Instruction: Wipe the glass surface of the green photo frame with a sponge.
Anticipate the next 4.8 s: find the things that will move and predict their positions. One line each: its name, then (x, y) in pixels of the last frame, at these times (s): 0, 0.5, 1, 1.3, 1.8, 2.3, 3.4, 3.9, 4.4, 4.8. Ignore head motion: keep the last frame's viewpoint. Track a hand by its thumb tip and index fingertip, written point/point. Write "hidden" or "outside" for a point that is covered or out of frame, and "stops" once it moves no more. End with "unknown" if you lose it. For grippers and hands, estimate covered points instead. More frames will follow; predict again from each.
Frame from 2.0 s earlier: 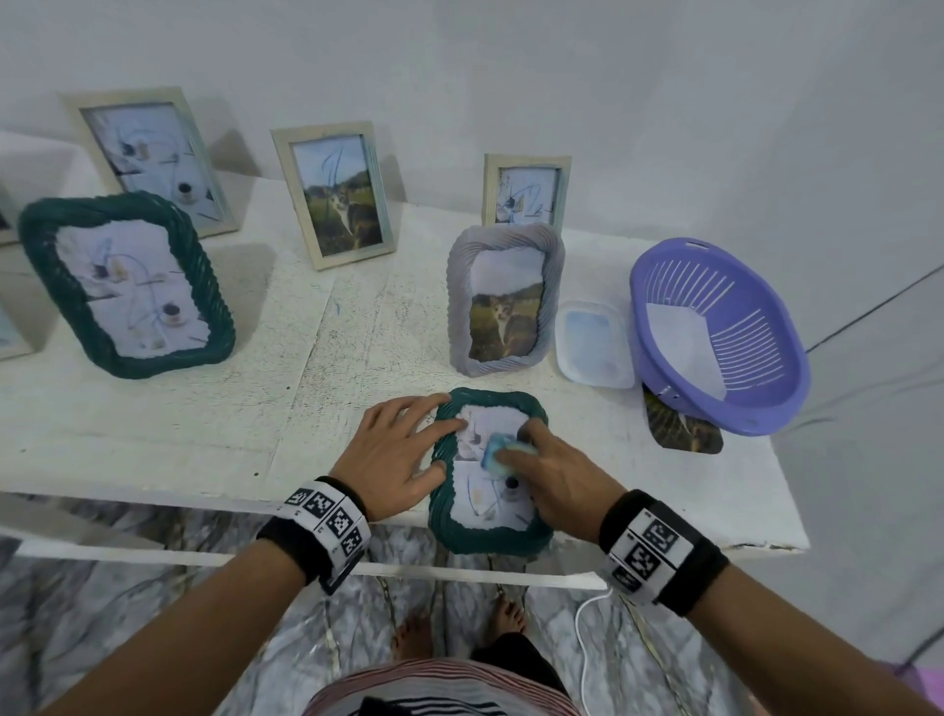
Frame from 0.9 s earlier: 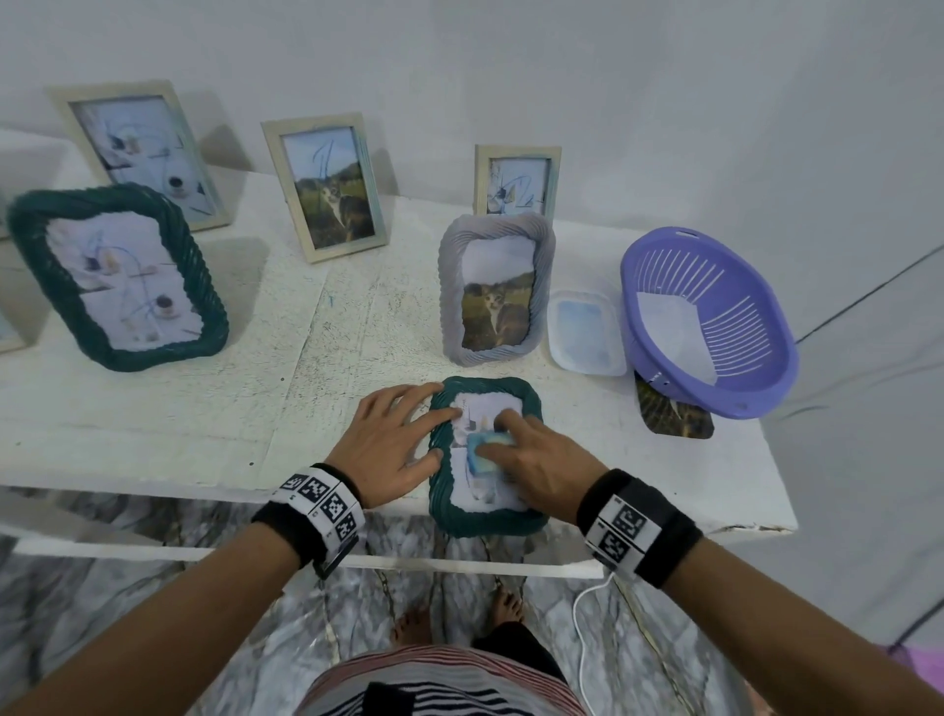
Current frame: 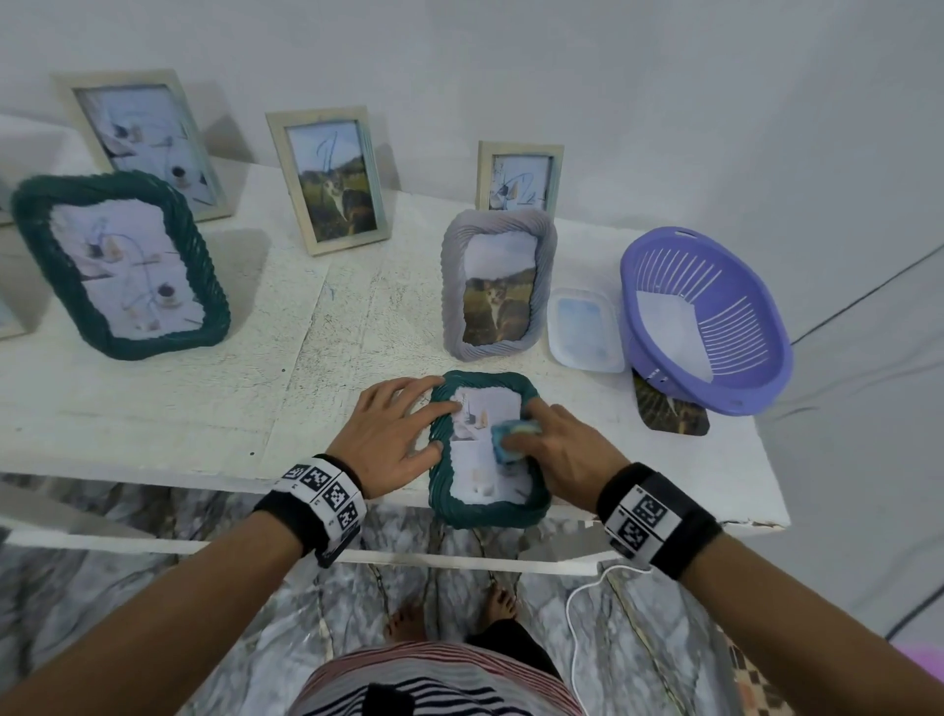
green woven photo frame: (488, 449) (489, 450) (487, 450) (485, 451) (487, 450) (507, 437) (459, 399) (342, 333) (330, 269) (325, 265)
blue sponge cloth: (512, 440) (515, 434) (558, 352) (569, 304) (579, 330) stops
left hand: (437, 443)/(454, 408) (437, 442)/(453, 408) (436, 442)/(453, 407) (438, 442)/(457, 406) (443, 439)/(444, 397) (534, 432)/(471, 394) (497, 392)/(413, 338) (233, 263)/(300, 281) (247, 217)/(303, 242) (245, 247)/(279, 256)
right hand: (531, 469)/(510, 454) (532, 463)/(510, 447) (568, 378)/(555, 351) (565, 336)/(583, 300) (552, 427)/(560, 387) (555, 421)/(540, 404) (528, 333)/(476, 370) (407, 265)/(369, 286) (382, 240)/(372, 209) (364, 230)/(381, 168)

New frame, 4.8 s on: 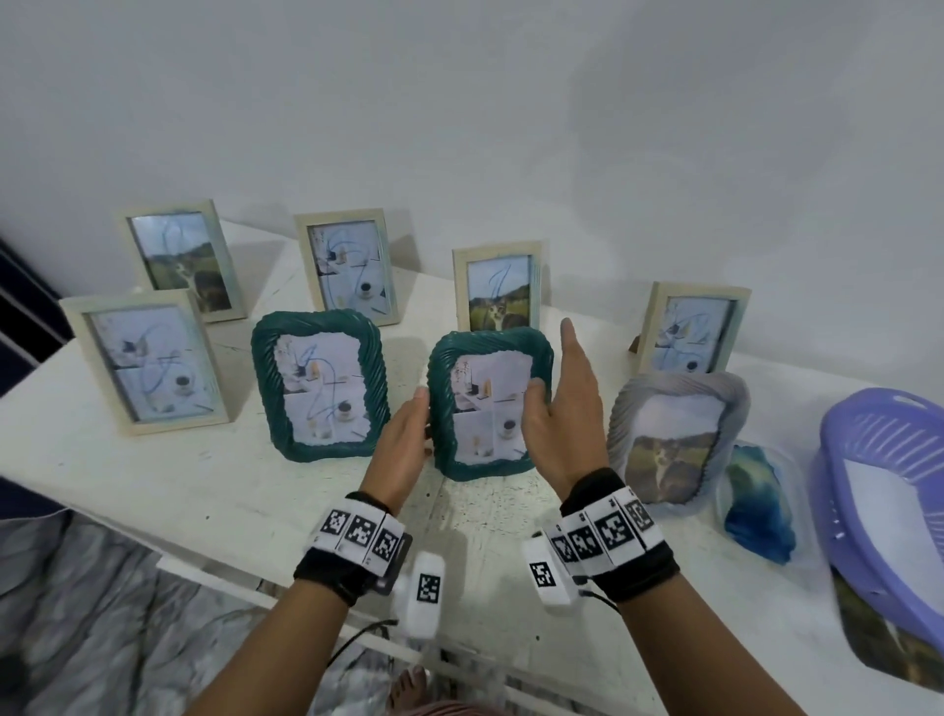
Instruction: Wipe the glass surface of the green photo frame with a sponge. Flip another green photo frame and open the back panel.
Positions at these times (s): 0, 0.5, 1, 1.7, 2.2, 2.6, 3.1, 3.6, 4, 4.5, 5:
green woven photo frame: (320, 385) (320, 385) (309, 424) (530, 570) (607, 620) (590, 624) (611, 620) (614, 644) stops
still-life photo print: (322, 388) (322, 388) (308, 423) (526, 564) hidden hidden hidden hidden hidden hidden hidden
left hand: (424, 385)/(448, 390) (265, 387)/(249, 360) (239, 417)/(240, 386) (542, 607)/(497, 483) (666, 686)/(595, 537) (616, 689)/(608, 593) (554, 591)/(552, 584) (616, 629)/(558, 536) (620, 639)/(571, 546) (620, 637)/(587, 537) (621, 647)/(571, 543)
right hand: (538, 381)/(564, 322) (369, 376)/(387, 320) (366, 390)/(366, 372) (597, 563)/(585, 535) (658, 582)/(619, 556) (657, 614)/(635, 598) (686, 629)/(670, 601) (682, 632)/(673, 595) (680, 615)/(664, 582) (637, 660)/(643, 595) (641, 659)/(647, 604)

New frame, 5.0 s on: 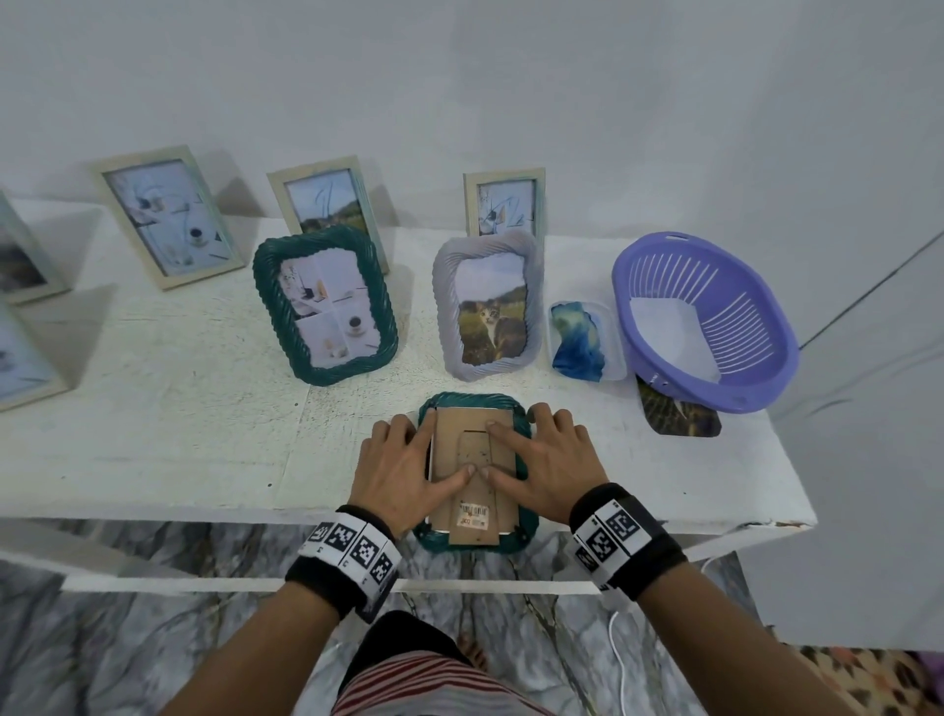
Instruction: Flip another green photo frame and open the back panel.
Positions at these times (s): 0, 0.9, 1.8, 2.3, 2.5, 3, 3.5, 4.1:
brown cardboard back panel: (475, 474) (473, 477) (471, 475) (468, 473) (471, 470) (530, 450) (582, 467) (593, 482)
left hand: (469, 466)/(431, 410) (463, 478)/(427, 416) (447, 509)/(428, 437) (424, 518)/(428, 456) stops
right hand: (485, 469)/(498, 437) (549, 532)/(508, 535) (497, 520)/(483, 501) (467, 511)/(486, 510) (442, 520)/(477, 495) (563, 462)/(542, 443) (576, 506)/(580, 472) (464, 536)/(474, 507)

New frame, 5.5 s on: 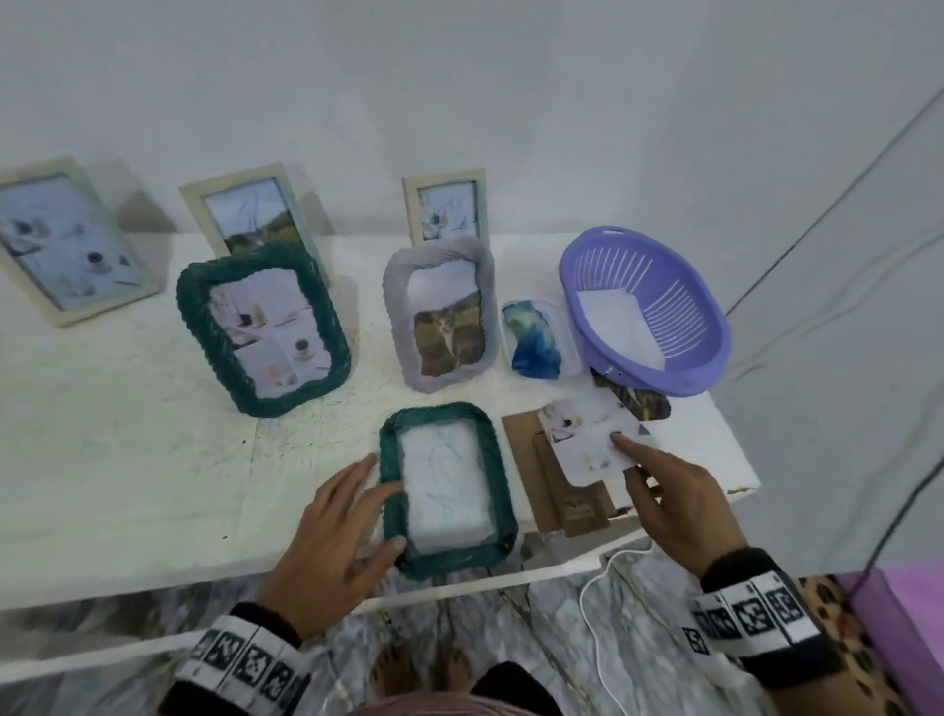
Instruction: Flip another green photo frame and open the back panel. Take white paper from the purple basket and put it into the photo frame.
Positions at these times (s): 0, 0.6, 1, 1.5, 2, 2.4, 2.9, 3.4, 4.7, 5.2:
still-life photo print: (594, 435) (644, 433) (644, 397) (637, 405) stops
white paper sheet: (619, 328) (619, 328) (619, 328) (619, 328) (619, 328) (619, 338) (624, 313) (590, 317) (443, 484) (443, 485)
left hand: (398, 534)/(402, 488) (616, 386)/(618, 347) (640, 336)/(618, 328) (629, 371)/(609, 359) (643, 381)/(619, 359) (641, 379)/(618, 358) (635, 370)/(620, 347) (535, 331)/(534, 320) (381, 494)/(394, 474) (381, 496)/(393, 475)
right hand: (629, 477)/(614, 442) (670, 471)/(652, 441) (665, 435)/(648, 408) (671, 430)/(654, 402) (671, 290)/(660, 276) (611, 327)/(608, 291) (621, 258)/(602, 247) (609, 256)/(594, 235) (470, 479)/(468, 456) (476, 476)/(474, 455)

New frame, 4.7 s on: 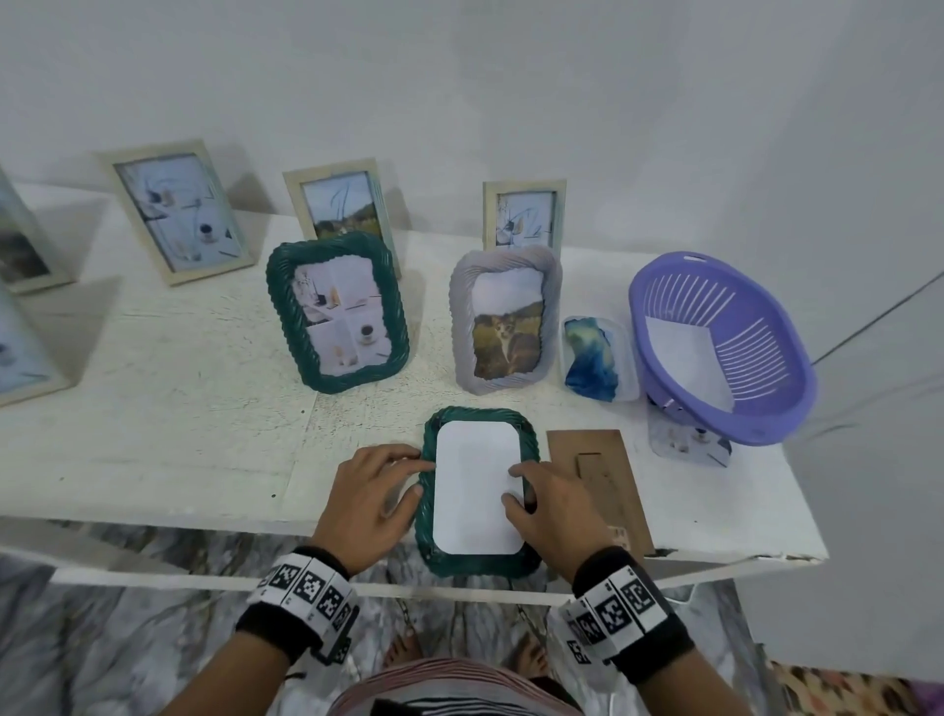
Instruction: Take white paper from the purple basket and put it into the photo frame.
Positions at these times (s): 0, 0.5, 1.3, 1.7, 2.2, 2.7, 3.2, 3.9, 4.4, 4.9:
brown cardboard back panel: (600, 487) (600, 487) (549, 487) (480, 490) stops
left hand: (417, 485)/(432, 468) (417, 487)/(432, 469) (417, 488)/(432, 468) (419, 489)/(433, 468) (419, 490)/(433, 469) (421, 492)/(439, 461) (475, 521)/(474, 479) stops
right hand: (505, 488)/(507, 464) (512, 485)/(513, 464) (529, 483)/(564, 454) (458, 485)/(493, 457) (453, 488)/(490, 458) (465, 489)/(491, 460) (536, 533)/(532, 521) (524, 559)/(538, 561) (526, 553)/(541, 552) (530, 558)/(537, 553)

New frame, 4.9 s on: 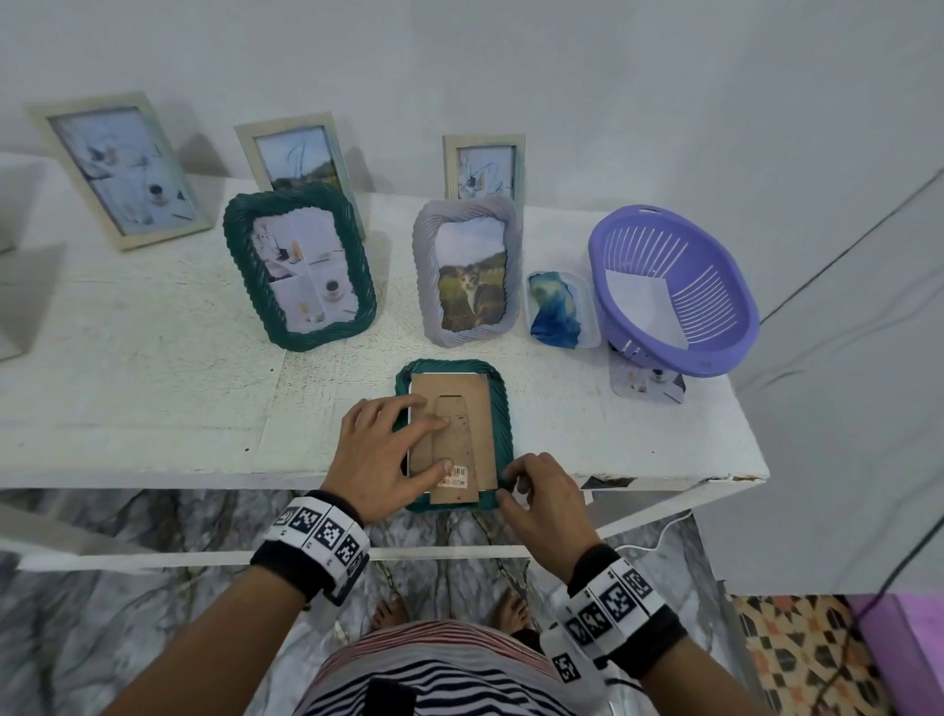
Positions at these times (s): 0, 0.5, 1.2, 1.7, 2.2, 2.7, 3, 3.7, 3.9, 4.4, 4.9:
left hand: (447, 462)/(443, 426) (446, 462)/(442, 427) (394, 497)/(401, 486) (394, 507)/(402, 483) (395, 507)/(407, 488) (399, 490)/(406, 477) (438, 440)/(446, 413) (450, 433)/(454, 406) (451, 432)/(453, 407) (449, 434)/(453, 408) (438, 416)/(443, 395)
right hand: (501, 492)/(507, 486) (497, 492)/(503, 493) (445, 514)/(450, 471) (446, 512)/(450, 469) (445, 512)/(450, 469) (444, 514)/(449, 470) (471, 423)/(486, 391) (501, 396)/(496, 379) (506, 393)/(494, 380) (506, 397)/(488, 381) (461, 431)/(467, 399)

